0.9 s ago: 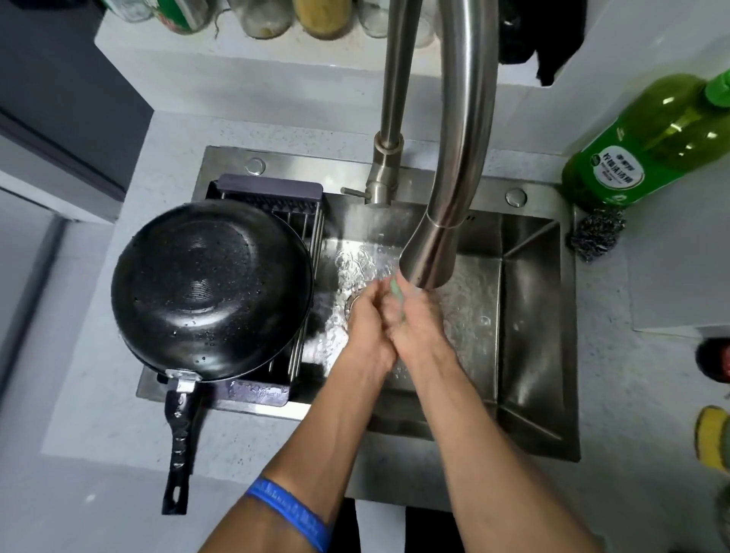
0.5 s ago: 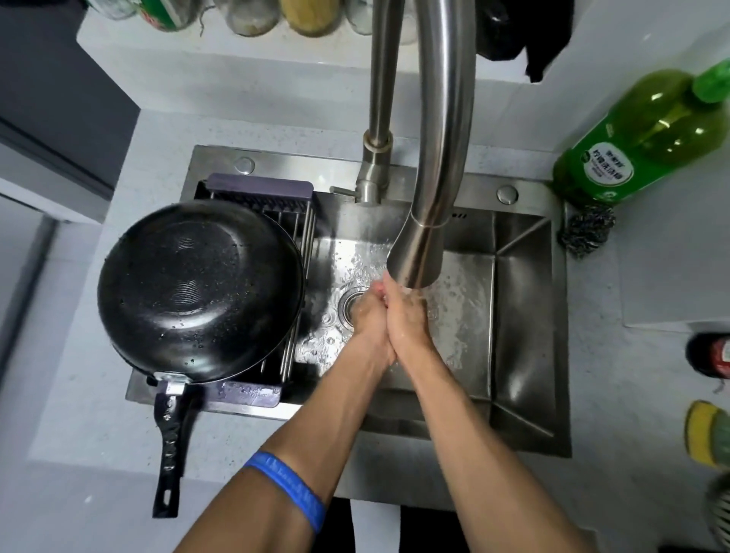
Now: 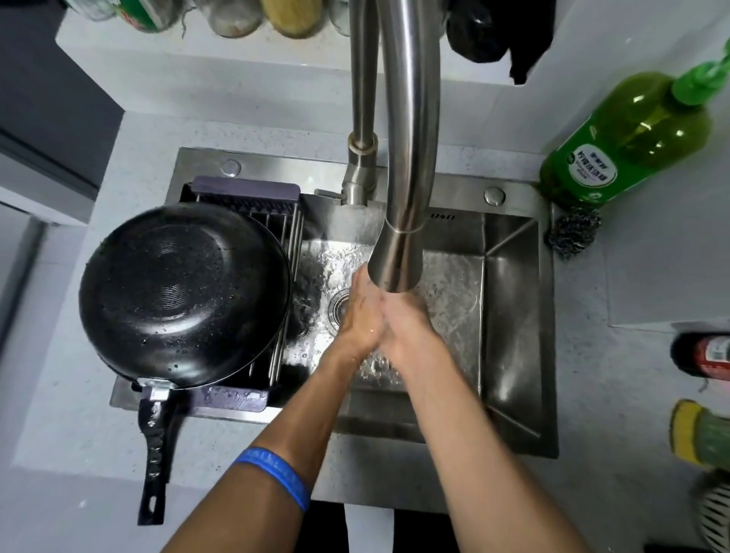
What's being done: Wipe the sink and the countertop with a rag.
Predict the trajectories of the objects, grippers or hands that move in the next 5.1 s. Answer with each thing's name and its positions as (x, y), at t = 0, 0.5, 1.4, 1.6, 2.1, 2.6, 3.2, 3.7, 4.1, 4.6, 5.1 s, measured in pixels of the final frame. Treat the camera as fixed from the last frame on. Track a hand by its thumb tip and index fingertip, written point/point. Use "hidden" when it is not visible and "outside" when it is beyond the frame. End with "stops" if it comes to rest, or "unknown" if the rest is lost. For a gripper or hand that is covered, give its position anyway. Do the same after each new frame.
green and pink rag: (378, 316) (380, 328) (520, 308) (544, 298) (540, 376) (596, 347) (620, 305) (574, 321) (589, 326) (585, 284) (585, 284)
left hand: (383, 295)/(390, 301) (367, 296)/(393, 298) (533, 317)/(525, 297) (544, 332)/(539, 270) (519, 353)/(503, 350) (534, 322)/(576, 309) (566, 286)/(591, 263) (536, 289)/(554, 279) (597, 270)/(607, 240) (398, 360)/(405, 348) (311, 405)/(322, 402)
right hand: (369, 283)/(368, 288) (366, 293)/(376, 291) (559, 289)/(528, 291) (617, 272)/(587, 273) (581, 345)/(578, 339) (628, 357)/(655, 346) (678, 339)/(708, 316) (609, 353)/(614, 347) (634, 370)/(636, 367) (523, 270)/(526, 249) (362, 231)/(366, 236)

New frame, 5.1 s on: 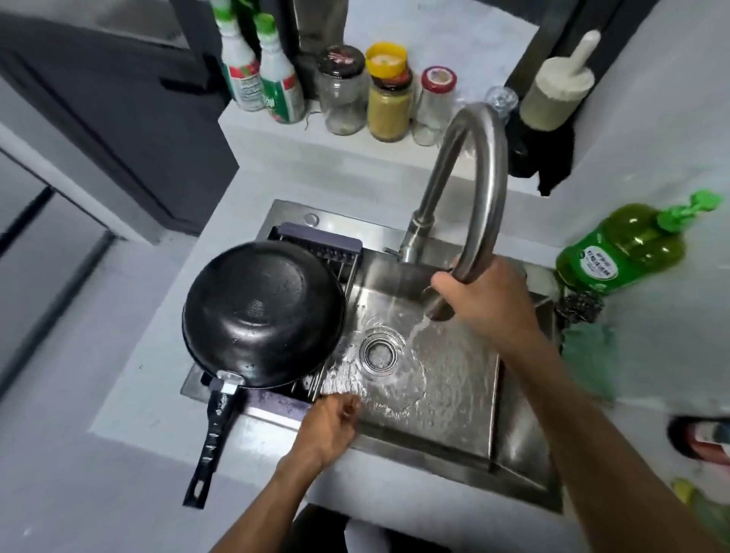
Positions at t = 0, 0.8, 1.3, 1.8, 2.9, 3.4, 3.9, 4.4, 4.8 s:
steel pull-out faucet spray head: (443, 299) (542, 310) (493, 361) (430, 348) (483, 303) (497, 349) (469, 356) (413, 324) (416, 294)
left hand: (353, 418)/(363, 417) (336, 444)/(333, 435) (337, 438)/(332, 421) (327, 444)/(326, 439) (315, 441)/(319, 393) (321, 444)/(320, 413) (321, 446)/(322, 409) (327, 441)/(320, 410) (350, 381)/(344, 376)
right hand: (434, 279)/(436, 282) (528, 309)/(540, 320) (486, 350)/(498, 367) (428, 342)/(421, 343) (473, 304)/(477, 293) (483, 346)/(492, 357) (458, 359)/(463, 358) (399, 318)/(414, 333) (405, 285)/(423, 292)

